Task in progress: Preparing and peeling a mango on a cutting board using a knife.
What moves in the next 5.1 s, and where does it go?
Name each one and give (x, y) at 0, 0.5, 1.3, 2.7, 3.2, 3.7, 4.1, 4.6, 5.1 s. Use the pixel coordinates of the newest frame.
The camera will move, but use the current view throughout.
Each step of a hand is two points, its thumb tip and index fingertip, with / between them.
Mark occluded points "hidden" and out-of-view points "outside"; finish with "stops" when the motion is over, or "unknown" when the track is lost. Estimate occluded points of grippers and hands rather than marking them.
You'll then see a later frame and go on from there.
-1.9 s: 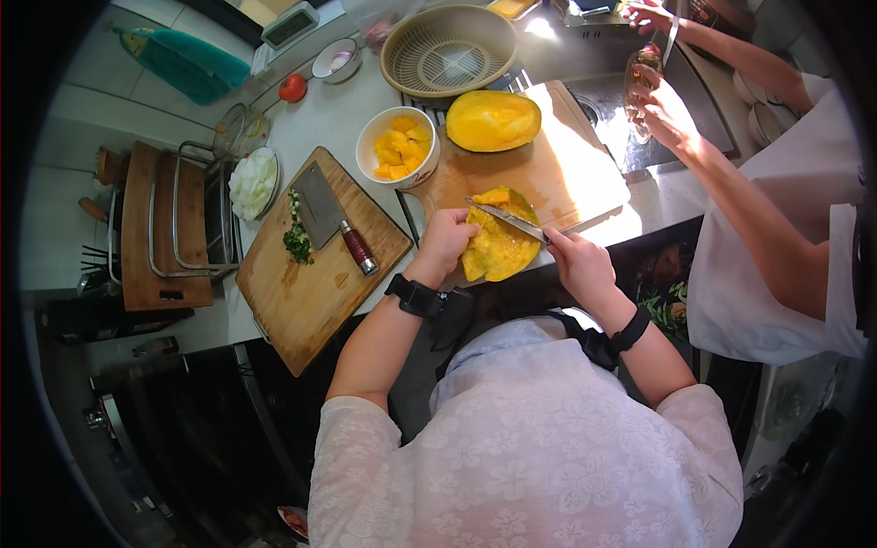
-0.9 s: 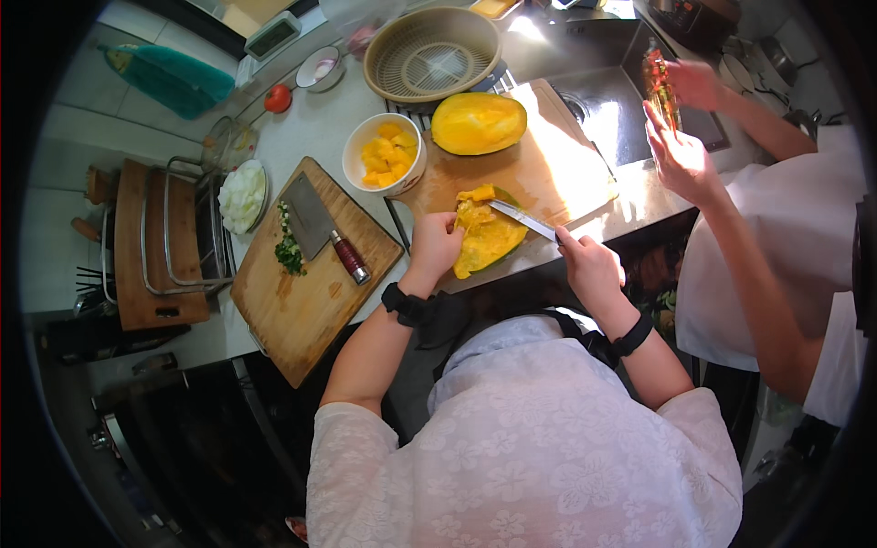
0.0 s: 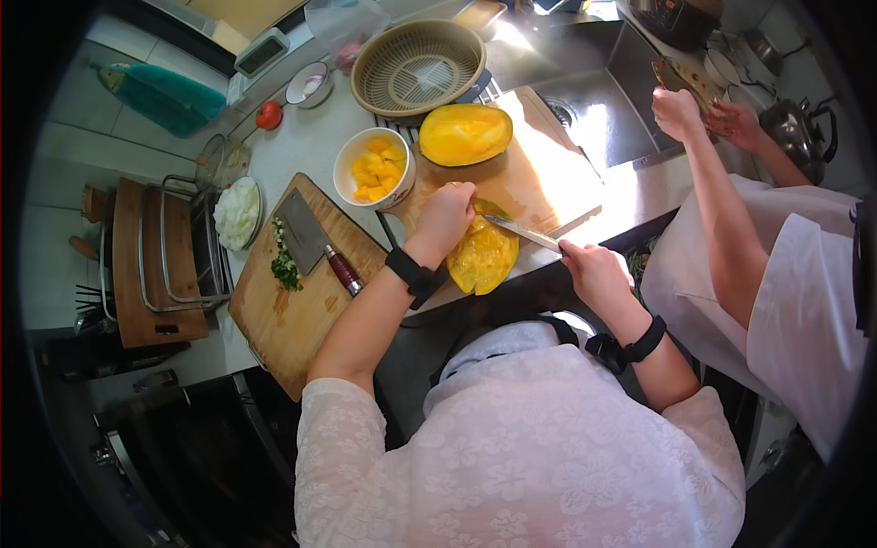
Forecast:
kitchen knife with wooden handle: (536, 237) (534, 238) (531, 237) (528, 229) (528, 235) (518, 226) (528, 225) (535, 224) (540, 212)
scooped-out mango skin: (484, 252) (484, 252) (484, 252) (484, 252) (484, 252) (484, 252) (484, 252) (490, 242) (484, 228)
cut chunk of mango flesh: (453, 211) (436, 216) (376, 168) hidden hidden hidden hidden hidden hidden
small scrap of mango flesh: hidden hidden (441, 235) hidden (356, 182) hidden hidden hidden hidden
left hand: (469, 205)/(471, 195) (446, 218)/(444, 213) (387, 164)/(384, 160) (445, 219)/(443, 222) (369, 178)/(371, 169) (370, 181)/(366, 161) (436, 226)/(429, 217) (465, 239)/(472, 221) (458, 238)/(460, 219)
right hand: (567, 261)/(564, 249) (564, 259)/(563, 250) (562, 258)/(560, 248) (568, 252)/(562, 236) (561, 257)/(558, 245) (557, 251)/(554, 237) (563, 247)/(559, 233) (569, 247)/(569, 235) (563, 244)/(565, 223)

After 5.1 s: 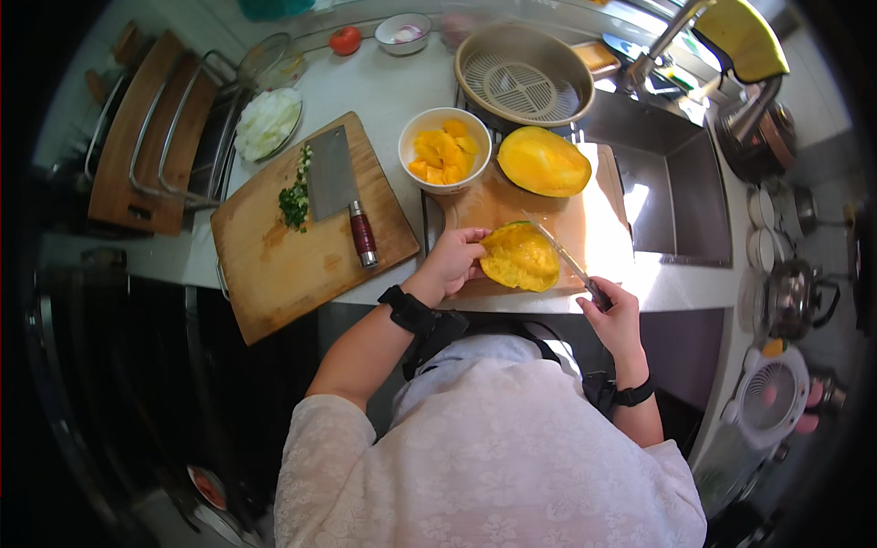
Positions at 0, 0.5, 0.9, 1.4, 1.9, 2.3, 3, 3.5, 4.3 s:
kitchen knife with wooden handle: (573, 264) (602, 212) (582, 212) (557, 237) (573, 238) (587, 248) (539, 363) outside outside
scooped-out mango skin: (519, 256) (518, 232) (520, 259) (538, 298) (570, 311) (583, 319) (547, 452) outside outside
left hand: (487, 253)/(496, 235) (494, 259)/(492, 237) (495, 296)/(488, 273) (513, 344)/(505, 317) (557, 363)/(546, 340) (577, 379)/(565, 358) (558, 505)/(538, 495) outside outside
right hand: (580, 301)/(590, 284) (620, 247)/(615, 232) (604, 246)/(595, 230) (586, 265)/(575, 252) (604, 248)/(587, 242) (612, 258)/(592, 250) (583, 356)/(567, 344) outside outside

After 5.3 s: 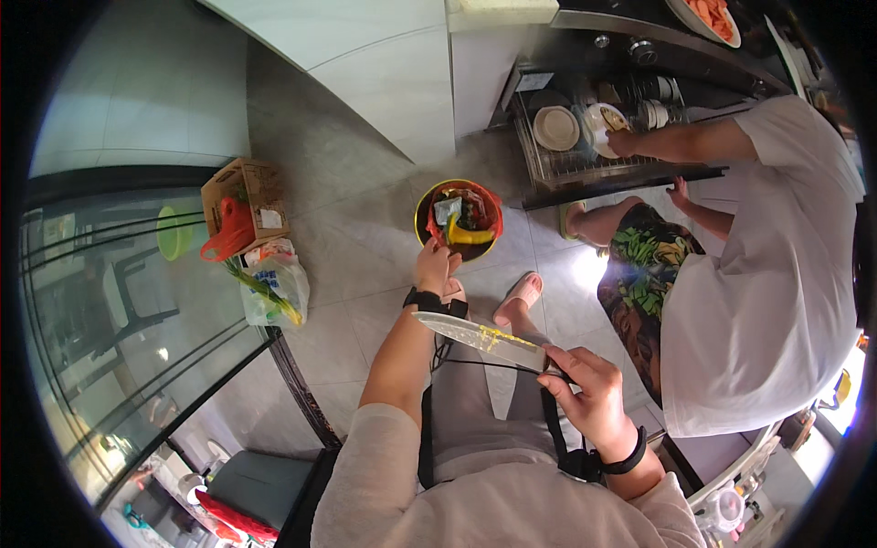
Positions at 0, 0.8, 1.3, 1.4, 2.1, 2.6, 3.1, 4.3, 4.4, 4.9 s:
kitchen knife with wooden handle: (504, 347) (583, 485) (674, 540) (677, 542) (776, 452) (809, 376) (819, 346) (809, 361) stops
left hand: (446, 247)/(437, 239) (516, 399)/(528, 390) (632, 510)/(635, 507) (644, 518)/(646, 514) (783, 426)/(783, 426) (817, 340)/(817, 330) (822, 316)/(821, 300) (818, 334)/(816, 323) (818, 333)/(816, 322) (821, 323)/(820, 317)
right hand: (540, 380)/(549, 351) (584, 511)/(610, 501) outside outside (763, 465)/(767, 466) (802, 387)/(802, 383) (816, 352)/(816, 349) (804, 373)/(804, 370) stops

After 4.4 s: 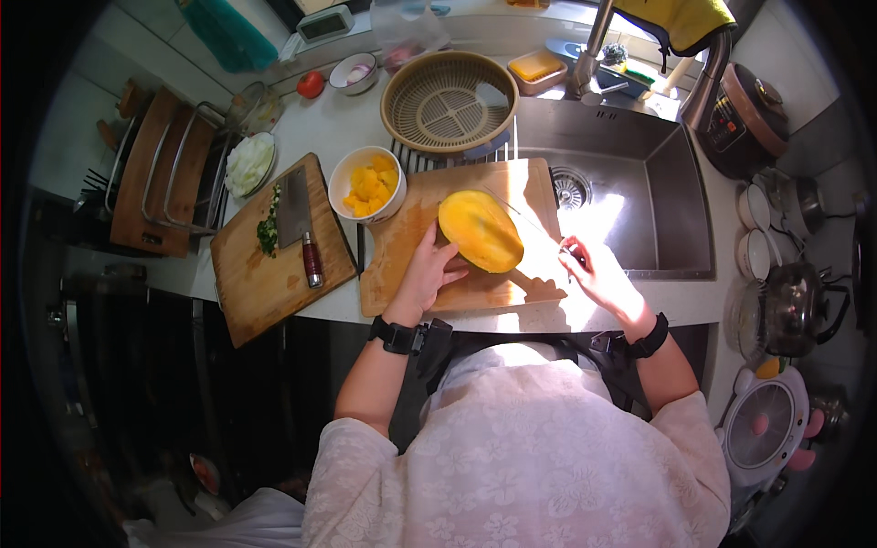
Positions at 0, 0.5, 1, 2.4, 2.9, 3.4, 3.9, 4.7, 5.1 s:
kitchen knife with wooden handle: (545, 234) (535, 226) (537, 219) (540, 209) (532, 283) (556, 274) (558, 283) (550, 255) (548, 239)
left hand: (454, 241)/(447, 220) (440, 213)/(443, 196) (457, 270)/(440, 238) (452, 270)/(444, 248) (460, 267)/(454, 251) (459, 266)/(448, 246) (462, 267)/(453, 239) (460, 271)/(453, 242) (461, 265)/(462, 246)
right hand: (562, 258)/(561, 244) (551, 264)/(551, 266) (556, 248)/(549, 255) (557, 242)/(548, 243) (567, 306)/(557, 288) (585, 303)/(584, 294) (580, 297)/(576, 303) (579, 277)/(580, 267) (565, 274)/(561, 275)

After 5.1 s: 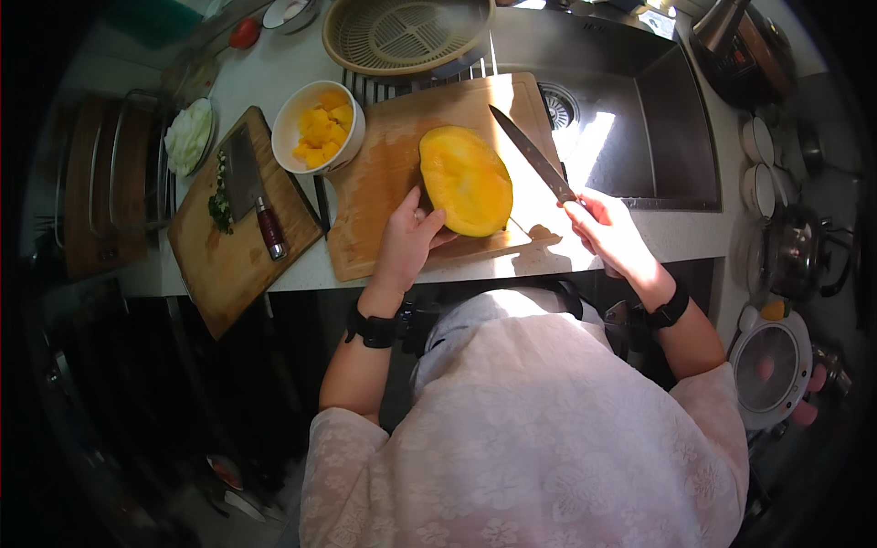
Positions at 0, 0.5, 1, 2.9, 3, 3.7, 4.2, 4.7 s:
kitchen knife with wooden handle: (544, 167) (521, 155) (513, 151) (518, 151) (517, 151) (528, 155) (490, 157) (553, 192)
thick mango half: (465, 181) (464, 181) (469, 185) (472, 193) (471, 193) (446, 180) (446, 180) (438, 181)
left hand: (443, 207)/(441, 183) (418, 188)/(430, 175) (433, 192)/(441, 177) (428, 168)/(439, 161) (427, 167)/(439, 160) (396, 207)/(397, 190) (430, 235)/(417, 208) (443, 231)/(409, 185)
right hand: (567, 207)/(562, 208) (513, 180)/(511, 178) (515, 186)/(507, 178) (518, 191)/(507, 161) (518, 193)/(507, 158) (545, 186)/(542, 160) (521, 170)/(517, 144) (477, 174)/(468, 173)

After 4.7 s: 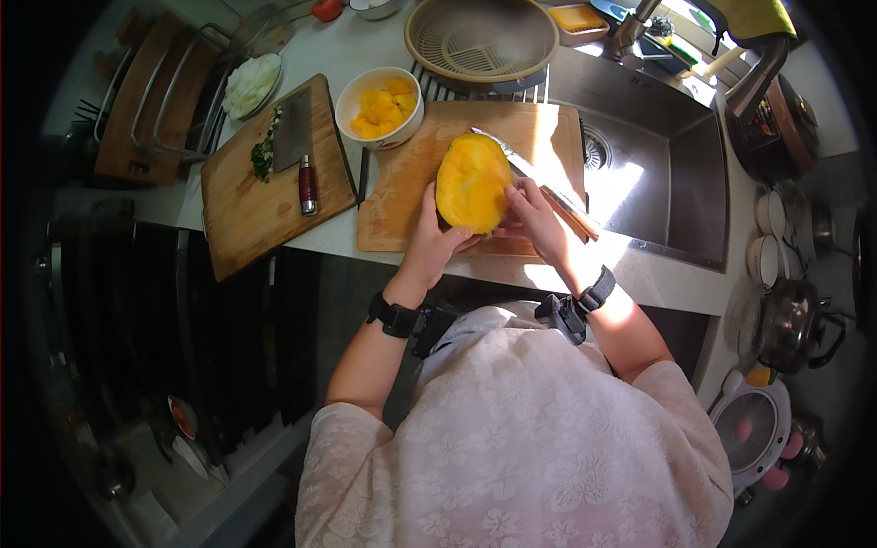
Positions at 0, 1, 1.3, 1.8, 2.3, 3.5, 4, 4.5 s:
thick mango half: (474, 184) (505, 146) (504, 146) (503, 154) (502, 156) (476, 189) (479, 194) (489, 196)
left hand: (469, 228)/(446, 181) (489, 216)/(471, 156) (490, 214)/(476, 157) (480, 210)/(478, 175) (471, 208)/(475, 200) (451, 222)/(463, 230) (457, 219)/(472, 221) (481, 223)/(495, 222)
right hand: (510, 185)/(501, 185) (562, 136)/(518, 121) (568, 144)/(522, 122) (558, 146)/(518, 126) (551, 148)/(512, 132) (518, 151)/(463, 178) (499, 215)/(520, 171) (531, 216)/(537, 202)

